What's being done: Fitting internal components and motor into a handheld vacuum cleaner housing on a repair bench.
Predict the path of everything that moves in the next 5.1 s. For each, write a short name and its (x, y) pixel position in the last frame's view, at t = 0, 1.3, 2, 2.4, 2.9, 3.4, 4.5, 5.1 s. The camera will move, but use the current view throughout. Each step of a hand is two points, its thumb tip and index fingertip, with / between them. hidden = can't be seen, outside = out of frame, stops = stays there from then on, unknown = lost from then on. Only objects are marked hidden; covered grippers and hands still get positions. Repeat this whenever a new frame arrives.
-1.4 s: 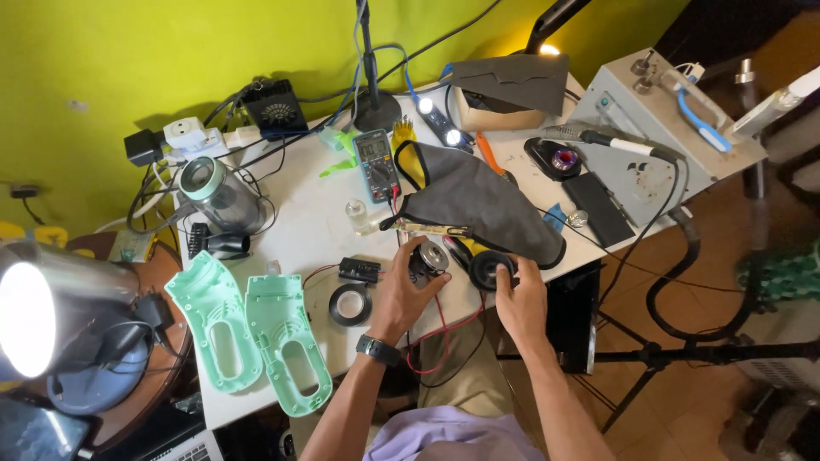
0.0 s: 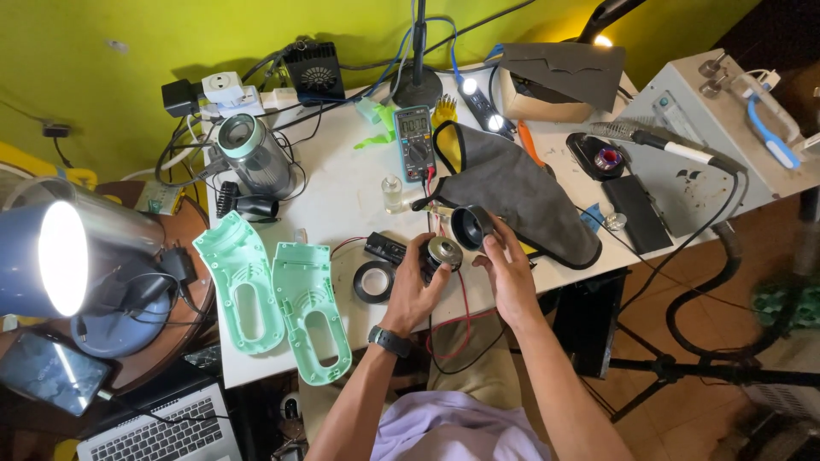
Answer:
round black fan cover: (470, 227) (446, 244) (438, 246) (441, 248) (441, 279) (441, 283) (441, 253) (441, 252)
left hand: (447, 264)/(434, 233) (436, 272)/(428, 225) (422, 250)/(424, 229) (429, 271)/(431, 244) (437, 294)/(425, 258) (433, 282)/(422, 262) (431, 261)/(418, 244) (439, 267)/(419, 245)
right hand: (487, 238)/(487, 215) (448, 260)/(444, 224) (443, 259)/(430, 230) (455, 243)/(451, 233) (454, 267)/(448, 253) (449, 282)/(449, 264) (463, 250)/(457, 255) (462, 247)/(455, 254)

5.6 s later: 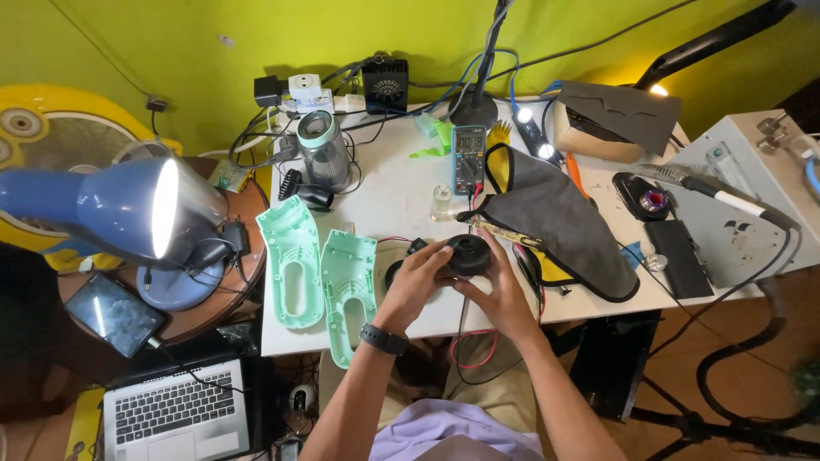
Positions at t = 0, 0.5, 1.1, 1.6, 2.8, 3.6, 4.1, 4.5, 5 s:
round black fan cover: (468, 254) (463, 231) (464, 214) (375, 231) (357, 239) stops
black battery pack: (418, 246) (417, 255) (463, 286) hidden hidden (416, 257) (419, 255) (421, 254) (424, 251)
mint green housing half: (348, 293) (357, 303) (385, 297) (395, 283) (398, 287) (393, 288) stops
small wired circuit board: hidden (450, 265) (465, 266) hidden hidden (391, 270) (385, 263) (378, 269) (374, 267)
left hand: (451, 247)/(457, 240) (360, 244)/(346, 227) (364, 237)/(360, 224) (349, 242)/(351, 219) (372, 230)/(351, 227) (356, 230)/(358, 227) (353, 231)/(354, 227) (352, 232)/(351, 227) (351, 232)/(347, 221)
right hand: (452, 285)/(484, 228) (451, 251)/(469, 212) (458, 227)/(476, 189) (381, 237)/(382, 214) (383, 249)/(363, 218) (427, 267)/(407, 247) (396, 264)/(399, 259) (396, 271)/(386, 266) (431, 262)/(420, 235)

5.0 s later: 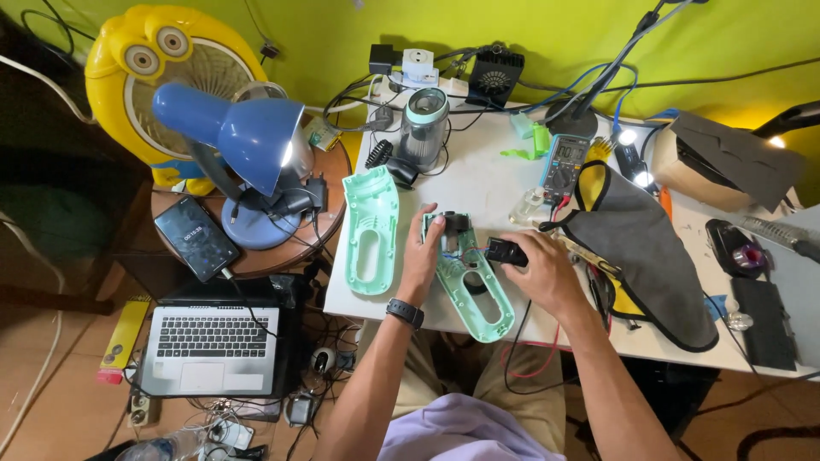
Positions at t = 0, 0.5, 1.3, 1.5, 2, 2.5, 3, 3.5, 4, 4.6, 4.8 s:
black battery pack: (506, 252) (478, 264) (463, 259) (459, 253) (452, 252) (453, 259) (446, 259) (446, 253) (447, 253) (432, 253) (432, 254)
mint green housing half: (468, 278) (455, 278) (435, 274) stops
small wired circuit board: (452, 256) (444, 256) (431, 257) (426, 255) (427, 254) (428, 252) (415, 256) (421, 255) (412, 255) hidden hidden
left hand: (442, 217)/(433, 205) (441, 219)/(419, 196) (436, 272)/(427, 253) (424, 268)/(424, 249) (410, 276)/(428, 254) (415, 276)/(429, 261) (416, 272)/(418, 237) (419, 268)/(418, 244) (413, 256)/(411, 242) (409, 260)/(421, 240) (412, 261)/(420, 238)
right hand: (506, 265)/(501, 235) (475, 280)/(475, 250) (461, 256)/(456, 249) (470, 241)/(459, 248) (458, 244)/(452, 245) (447, 267)/(443, 244) (441, 268)/(435, 246) (440, 257)/(441, 236) (440, 259)/(443, 238) (435, 261)/(431, 243) (439, 263)/(437, 243)

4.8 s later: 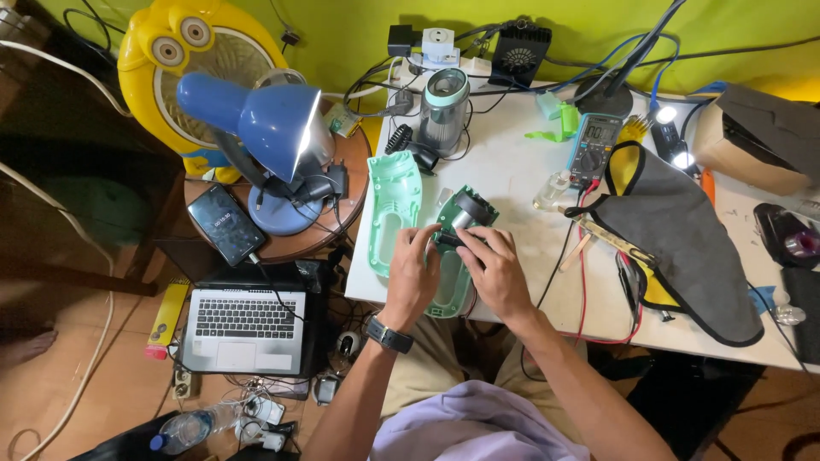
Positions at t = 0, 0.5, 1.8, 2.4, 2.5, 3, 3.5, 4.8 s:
silver electric motor: (463, 220) (464, 220) (507, 209) (492, 205) stops
round black fan cover: (473, 209) (476, 209) (519, 195) (499, 189) (501, 187) (498, 184) (497, 184) (501, 190)
black battery pack: (451, 241) (460, 243) (504, 230) (498, 226) (499, 224) (500, 221) (493, 222) (493, 225)
mint green housing half: (454, 257) (457, 255) (502, 239) (493, 239) stops
left hand: (431, 248)/(439, 224) (455, 236)/(442, 230) (498, 217)/(480, 203) (498, 212)/(468, 205) (496, 212)/(467, 206) (495, 207)/(466, 206) (510, 236)/(457, 191) (504, 232)/(462, 192)
right hand: (459, 249)/(457, 229) (471, 244)/(478, 239) (514, 221)/(539, 203) (523, 242)/(522, 230) (514, 248)/(513, 236) (512, 257)/(512, 253) (512, 257)/(512, 253) (506, 246)/(509, 229)

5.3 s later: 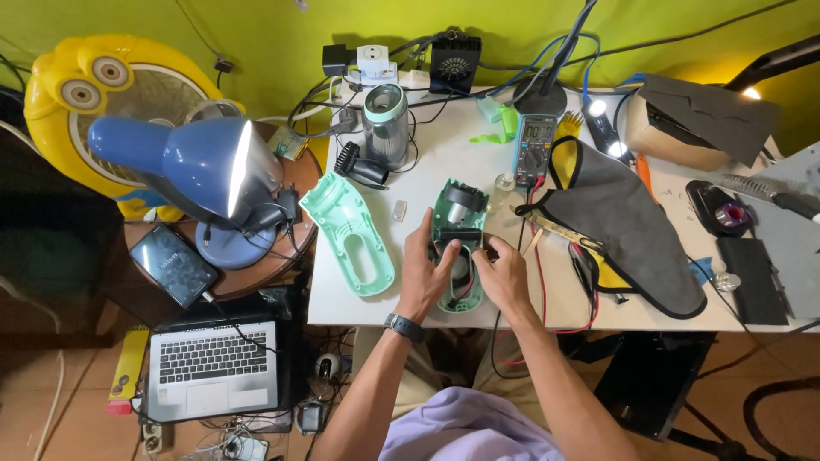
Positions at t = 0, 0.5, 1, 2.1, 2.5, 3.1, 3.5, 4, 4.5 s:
small translucent switch slider: (400, 210) (400, 210) (399, 211) (427, 238) (414, 236) (422, 235) (424, 246) (416, 240) (426, 238)
left hand: (458, 243)/(427, 209) (453, 251)/(429, 225) (445, 254)/(429, 240) (429, 247)/(421, 231) (411, 245)/(408, 231) (420, 245)/(416, 232) (417, 245)/(420, 236) (404, 246)/(401, 245) (424, 247)/(420, 245)
right hand: (476, 251)/(475, 238) (459, 221)/(458, 206) (401, 226)/(392, 204) (430, 237)/(430, 224) (436, 264)/(445, 254) (438, 251)/(442, 243) (432, 250)/(436, 242) stops

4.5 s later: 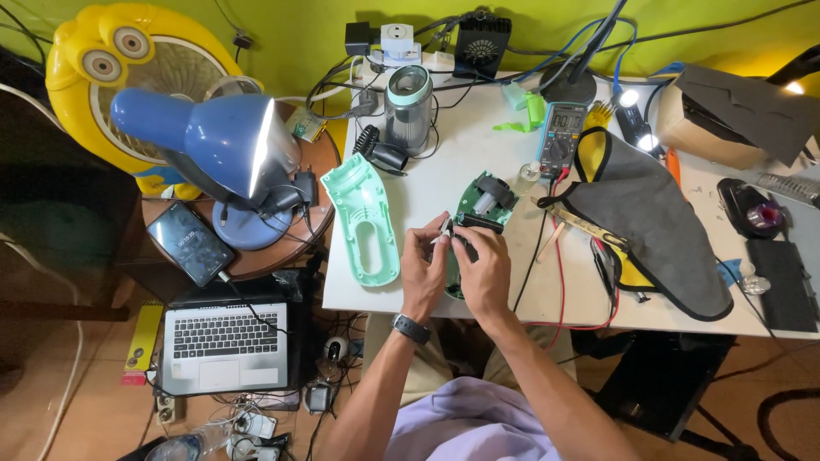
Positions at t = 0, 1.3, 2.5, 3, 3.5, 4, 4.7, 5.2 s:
left hand: (444, 236)/(440, 233) (448, 238)/(448, 221) (449, 238)/(441, 228) (454, 240)/(445, 234) (454, 240)/(445, 236) (454, 240)/(449, 234) (456, 221)/(454, 216) (453, 223)/(453, 210)
right hand: (453, 238)/(456, 228) (459, 241)/(459, 230) (469, 233)/(472, 214) (469, 233)/(471, 214) (469, 232)/(471, 214) (468, 235)/(465, 212) (470, 233)/(472, 210) (471, 234)/(473, 211)

